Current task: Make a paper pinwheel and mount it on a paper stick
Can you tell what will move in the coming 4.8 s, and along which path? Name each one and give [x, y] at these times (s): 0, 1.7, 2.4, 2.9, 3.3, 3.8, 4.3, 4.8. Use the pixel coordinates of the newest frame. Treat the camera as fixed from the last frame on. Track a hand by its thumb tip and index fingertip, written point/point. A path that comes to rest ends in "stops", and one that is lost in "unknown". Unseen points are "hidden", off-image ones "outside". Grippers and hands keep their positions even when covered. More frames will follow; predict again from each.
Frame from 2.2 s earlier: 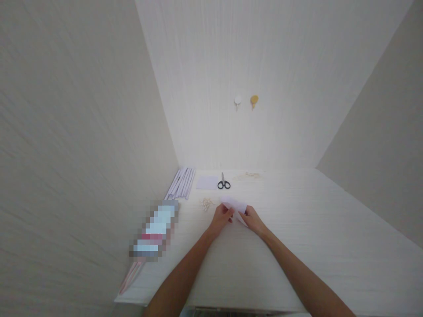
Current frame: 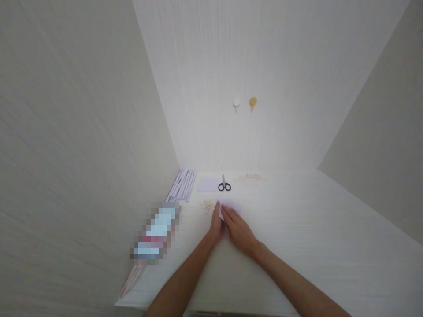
white folded paper sheet: [225, 210] [230, 214] [231, 215] [237, 218] stops
right hand: [233, 225]/[221, 211] [234, 216]/[230, 222] [237, 207]/[236, 217] [235, 209]/[237, 212] [237, 208]/[238, 210] stops

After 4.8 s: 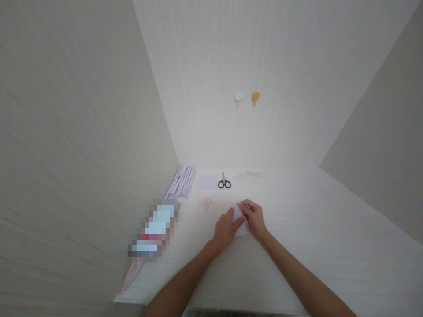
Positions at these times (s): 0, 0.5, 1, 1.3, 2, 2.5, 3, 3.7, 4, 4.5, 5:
white folded paper sheet: [239, 217] [240, 219] [240, 220] [239, 220] [243, 210] [227, 210] [234, 221] stops
left hand: [242, 217]/[237, 217] [243, 219]/[236, 218] [243, 220]/[236, 218] [243, 221]/[236, 217] [236, 212]/[235, 209] [217, 195]/[221, 200] [226, 202]/[228, 199] [226, 206]/[227, 206] [225, 204]/[228, 206] stops
right hand: [239, 205]/[239, 207] [240, 206]/[241, 210] [240, 205]/[241, 210] [238, 206]/[241, 212] [252, 197]/[252, 205] [240, 209]/[243, 215] [248, 221]/[254, 231] [247, 226]/[255, 235] stops

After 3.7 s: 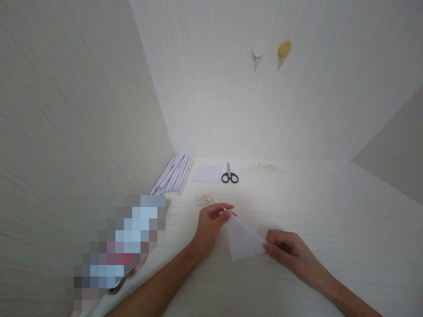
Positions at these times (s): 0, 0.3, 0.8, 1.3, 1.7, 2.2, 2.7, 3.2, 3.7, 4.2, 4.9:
white folded paper sheet: [241, 240] [240, 238] [240, 237] [240, 237] [240, 238] [240, 240] [240, 240] [241, 237] [244, 218] [246, 213] [250, 217]
left hand: [232, 211]/[233, 210] [230, 207]/[234, 209] [228, 207]/[234, 209] [227, 206]/[234, 207] [228, 206]/[233, 209] [227, 207]/[233, 213] [226, 204]/[237, 207] [227, 207]/[234, 203] [224, 196]/[231, 197] [225, 199]/[230, 199] [227, 201]/[236, 201]
right hand: [263, 243]/[275, 257] [262, 243]/[275, 257] [262, 243]/[275, 257] [262, 243]/[275, 257] [262, 243]/[275, 258] [262, 245]/[276, 258] [262, 243]/[277, 258] [262, 241]/[275, 255] [268, 214]/[266, 216] [267, 205]/[257, 202] [271, 202]/[258, 202]

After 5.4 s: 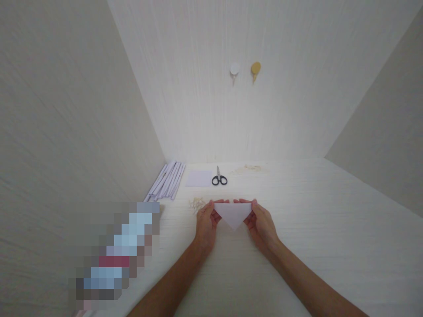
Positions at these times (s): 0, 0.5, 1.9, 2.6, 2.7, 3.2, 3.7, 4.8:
white folded paper sheet: [233, 213] [233, 215] [232, 217] [249, 217] [251, 220] [244, 233] [248, 230] [248, 231]
left hand: [215, 199]/[223, 201] [215, 200]/[223, 204] [217, 200]/[222, 206] [233, 213]/[233, 217] [240, 219]/[240, 226] [238, 222]/[232, 233] [232, 213]/[234, 225] [241, 224]/[239, 232]
right hand: [251, 197]/[242, 201] [250, 198]/[243, 204] [246, 202]/[241, 206] [258, 197]/[252, 202] [256, 198]/[252, 204] [245, 206]/[241, 213] [250, 205]/[247, 212] [255, 201]/[257, 201]

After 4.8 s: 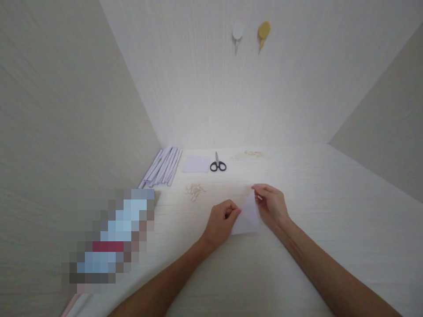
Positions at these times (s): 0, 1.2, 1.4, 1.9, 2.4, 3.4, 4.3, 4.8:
white folded paper sheet: [247, 217] [260, 205] [277, 192] [252, 205] [244, 199] [228, 185] [225, 184] [222, 177]
black-handled scissors: [217, 163] [217, 163] [217, 163] [217, 163] [217, 163] [217, 163] [248, 173] [253, 202]
left hand: [240, 210]/[237, 218] [238, 211]/[236, 220] [234, 209]/[232, 219] [237, 200]/[235, 208] [239, 201]/[238, 203] [229, 188]/[228, 189] [230, 187]/[230, 184] [226, 182]/[225, 184]
right hand: [255, 187]/[257, 187] [267, 178]/[269, 189] [287, 173]/[287, 184] [260, 181]/[263, 184] [258, 184]/[261, 185] [225, 165]/[226, 166] [248, 180]/[249, 176] [255, 205]/[248, 204]

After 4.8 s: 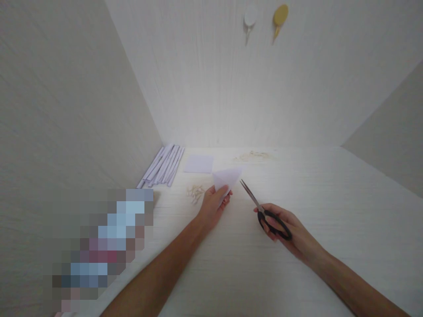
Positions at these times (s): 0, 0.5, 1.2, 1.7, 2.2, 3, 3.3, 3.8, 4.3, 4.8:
black-handled scissors: [261, 210] [264, 215] [264, 217] [264, 217] [264, 217] [266, 219] [266, 219] [263, 216] [262, 217] [258, 218]
right hand: [263, 215]/[255, 211] [265, 220]/[258, 217] [265, 223]/[259, 219] [265, 222]/[259, 218] [265, 223]/[259, 218] [267, 225]/[261, 221] [266, 224]/[262, 221] [263, 223]/[259, 220] [261, 223]/[259, 220] [258, 225]/[255, 220]

